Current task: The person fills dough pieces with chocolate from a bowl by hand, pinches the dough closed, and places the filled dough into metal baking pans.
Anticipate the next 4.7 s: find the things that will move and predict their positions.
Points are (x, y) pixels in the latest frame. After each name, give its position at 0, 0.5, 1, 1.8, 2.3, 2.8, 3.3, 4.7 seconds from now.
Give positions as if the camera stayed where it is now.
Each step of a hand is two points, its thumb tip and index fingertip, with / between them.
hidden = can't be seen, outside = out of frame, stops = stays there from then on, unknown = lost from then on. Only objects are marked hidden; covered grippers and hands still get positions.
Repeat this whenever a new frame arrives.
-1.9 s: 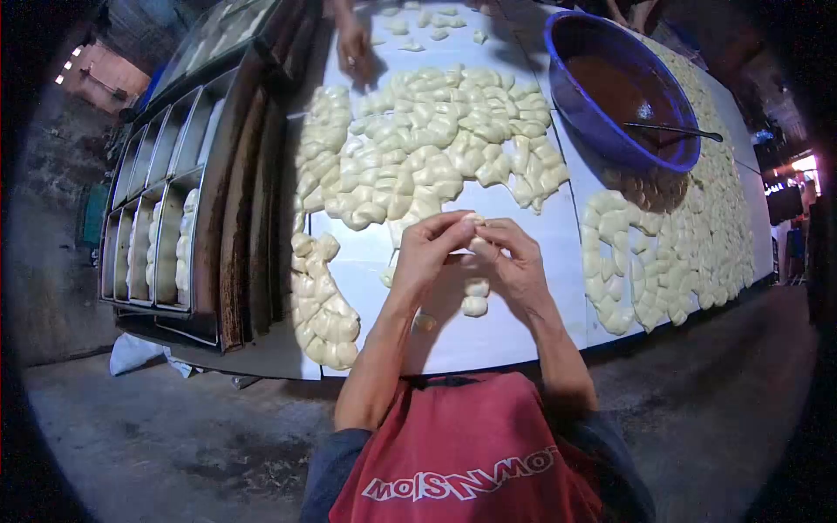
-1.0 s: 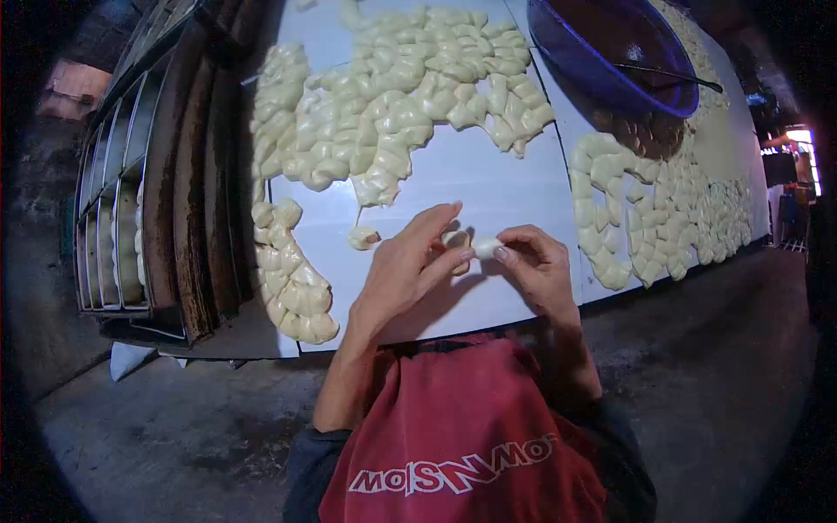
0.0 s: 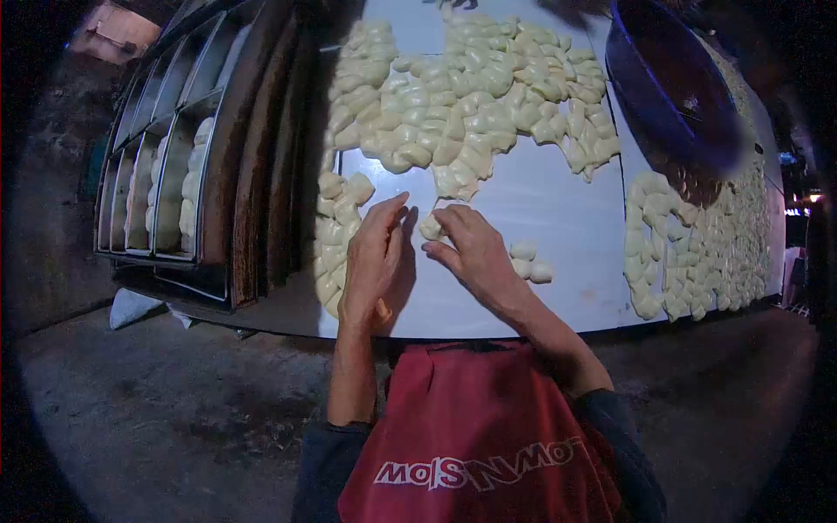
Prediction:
pale dough piece: (432, 226) (537, 248) (547, 231) (665, 185) (669, 114) (700, 108) (616, 172) (585, 235)
left hand: (399, 224)/(404, 196) (450, 224)/(458, 194) (535, 242)/(535, 227) (667, 222)/(639, 173) (614, 205)/(609, 191) (640, 197)/(633, 187) (585, 164)/(588, 167) (572, 226)/(569, 223)
right hand: (434, 240)/(438, 216) (550, 244)/(533, 227) (556, 233)/(561, 215) (683, 172)/(676, 162) (669, 123)/(662, 116) (697, 90)/(691, 84) (626, 195)/(620, 168) (568, 222)/(581, 214)

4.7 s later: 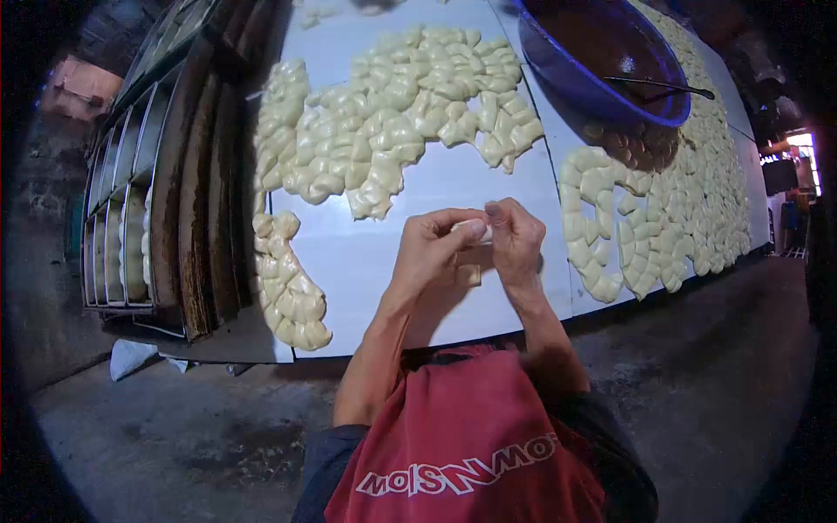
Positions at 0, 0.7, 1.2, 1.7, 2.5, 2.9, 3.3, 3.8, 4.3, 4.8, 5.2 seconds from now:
pale dough piece: (476, 231) (460, 255) (464, 253) (448, 258) stops
pale dough piece: hidden hidden hidden hidden (541, 158) (583, 124) (492, 187) (551, 155) (588, 81) (614, 53) (497, 158)
left hand: (475, 223)/(479, 220) (444, 284)/(451, 245) (446, 284)/(456, 243) (444, 282)/(454, 241) (427, 295)/(416, 236) (425, 251)/(412, 212) (477, 181)/(478, 182) (573, 175)/(530, 112) (518, 177)/(512, 163) (546, 160)/(540, 153) (465, 163)/(472, 162)
right hand: (476, 220)/(488, 209) (480, 256)/(477, 241) (471, 289)/(474, 268) (481, 271)/(489, 248) (524, 171)/(536, 154) (583, 127)/(580, 121) (492, 191)/(485, 178) (550, 156)/(544, 144) (582, 88)/(585, 87) (609, 37)/(605, 43) (534, 171)/(508, 136)

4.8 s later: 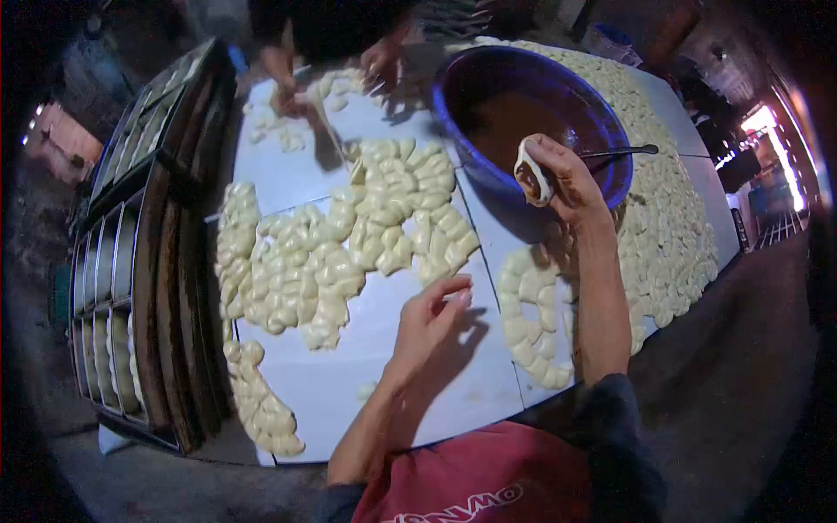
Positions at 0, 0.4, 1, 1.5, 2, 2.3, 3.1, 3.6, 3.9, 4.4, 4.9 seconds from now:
pale dough piece: (531, 171) (425, 302) (384, 346) (392, 361) (424, 382) (414, 393) stops
pale dough piece: hidden hidden hidden hidden (248, 364) (248, 364) (233, 364) (305, 368) (374, 373) (498, 325) (526, 178)
left hand: (468, 296)/(466, 281) (392, 310)/(401, 303) (370, 333)/(378, 326) (380, 362)/(391, 351) (402, 412)/(381, 368) (397, 405)/(393, 390) (249, 388)/(239, 374) (258, 376)/(242, 359) (362, 368)/(364, 357) (525, 335)/(499, 272) (475, 307)/(474, 292)
right hand: (529, 145)/(526, 152) (450, 319)/(430, 278) (384, 360)/(378, 345) (387, 362)/(392, 351) (427, 392)/(427, 380) (412, 401)/(410, 386) (253, 374)/(247, 348) (317, 363)/(320, 348) (379, 368)/(379, 354) (508, 312)/(504, 301) (525, 184)/(524, 178)

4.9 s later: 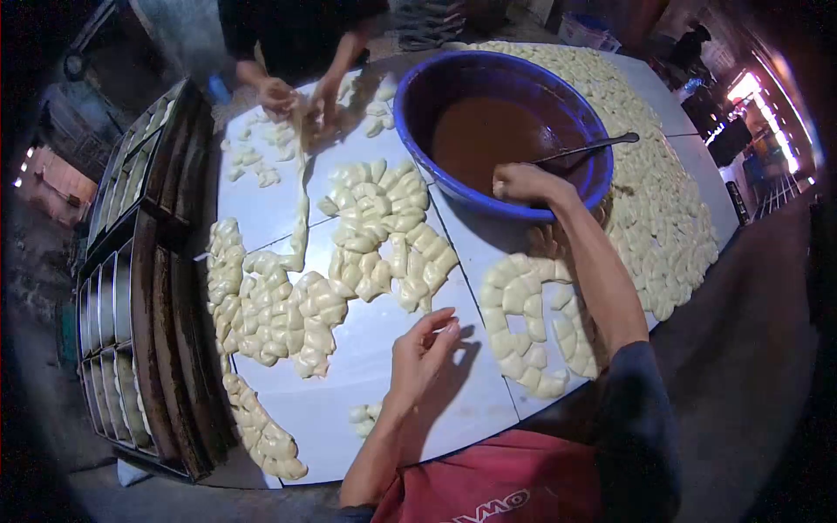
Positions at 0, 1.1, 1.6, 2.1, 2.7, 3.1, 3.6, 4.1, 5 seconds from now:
pale dough piece: (498, 187) (360, 336) (355, 369) (361, 380) (398, 401) stops
pale dough piece: hidden hidden hidden hidden hidden hidden (280, 445) (290, 432) (311, 433)
left hand: (452, 328)/(451, 312) (357, 349)/(360, 333) (337, 360)/(347, 348) (359, 389)/(367, 371) (386, 436)/(375, 403) (378, 439)/(360, 402) (276, 456)/(268, 442) (290, 463)/(262, 432) (317, 459)/(281, 420)
right hand: (498, 193)/(498, 186) (373, 356)/(366, 338) (361, 388)/(344, 359) (361, 370)/(368, 364) (401, 403)/(400, 397) (385, 402)/(386, 389) (280, 454)/(285, 440) (290, 448)/(286, 424) (319, 441)/(310, 416)

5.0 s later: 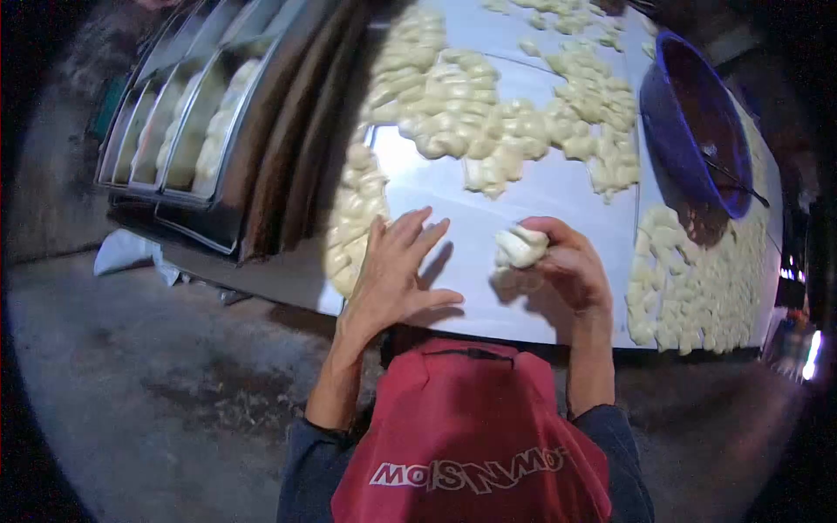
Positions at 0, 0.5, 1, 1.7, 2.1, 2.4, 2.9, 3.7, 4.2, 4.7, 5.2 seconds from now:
pale dough piece: (521, 246) (616, 234) (724, 172) (715, 177) (640, 199) (618, 204) (620, 213) (571, 285) (572, 278) stops
pale dough piece: hidden hidden hidden hidden hidden hidden hidden hidden (371, 289) (436, 261) (505, 247)
left hand: (452, 289)/(441, 220) (624, 234)/(613, 180) (678, 242)/(673, 206) (696, 190)/(689, 190) (633, 188)/(628, 185) (629, 186)/(620, 182) (612, 211)/(614, 202) (519, 241)/(516, 222) (340, 282)/(338, 273) (386, 298)/(375, 280) (420, 281)/(414, 252)
right hand: (548, 256)/(518, 226) (616, 240)/(625, 220) (738, 163)/(732, 164) (729, 154)/(723, 156) (643, 211)/(652, 190) (625, 202)/(622, 192) (634, 218)/(643, 211) (584, 289)/(585, 277) (389, 304)/(388, 282) (431, 255)/(443, 257) (515, 238)/(502, 233)

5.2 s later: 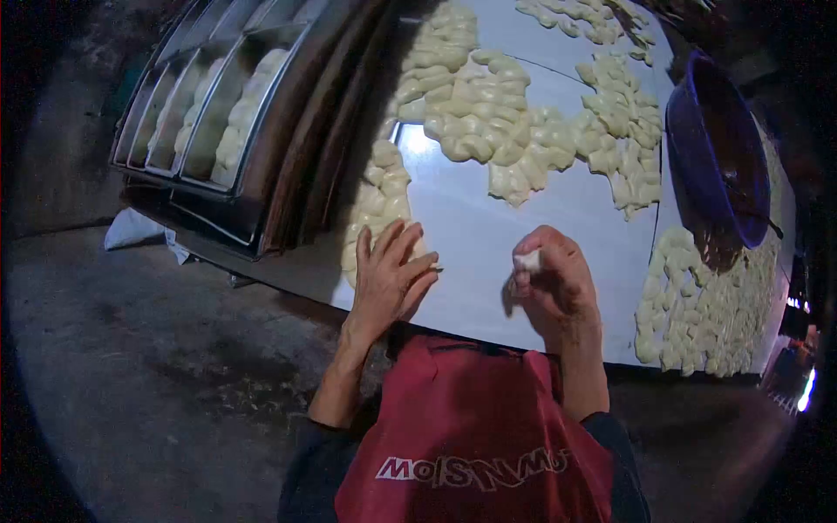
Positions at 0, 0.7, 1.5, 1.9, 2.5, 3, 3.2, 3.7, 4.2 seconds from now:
pale dough piece: (527, 261) (654, 257) (718, 178) (745, 193) (667, 200) (648, 219) (645, 211) (647, 225) (621, 258)
left hand: (436, 284)/(433, 255) (634, 261)/(615, 189) (677, 232)/(668, 198) (690, 236)/(684, 215) (649, 190)/(649, 192) (644, 189)/(640, 192) (649, 187)/(641, 193) (644, 218)/(645, 208) (613, 248)/(596, 216)
right hand: (537, 253)/(525, 246) (645, 250)/(650, 240) (718, 174)/(716, 173) (749, 173)/(743, 173) (675, 219)/(674, 195) (649, 205)/(644, 195) (637, 232)/(645, 203) (648, 213)/(658, 212) (624, 269)/(623, 251)

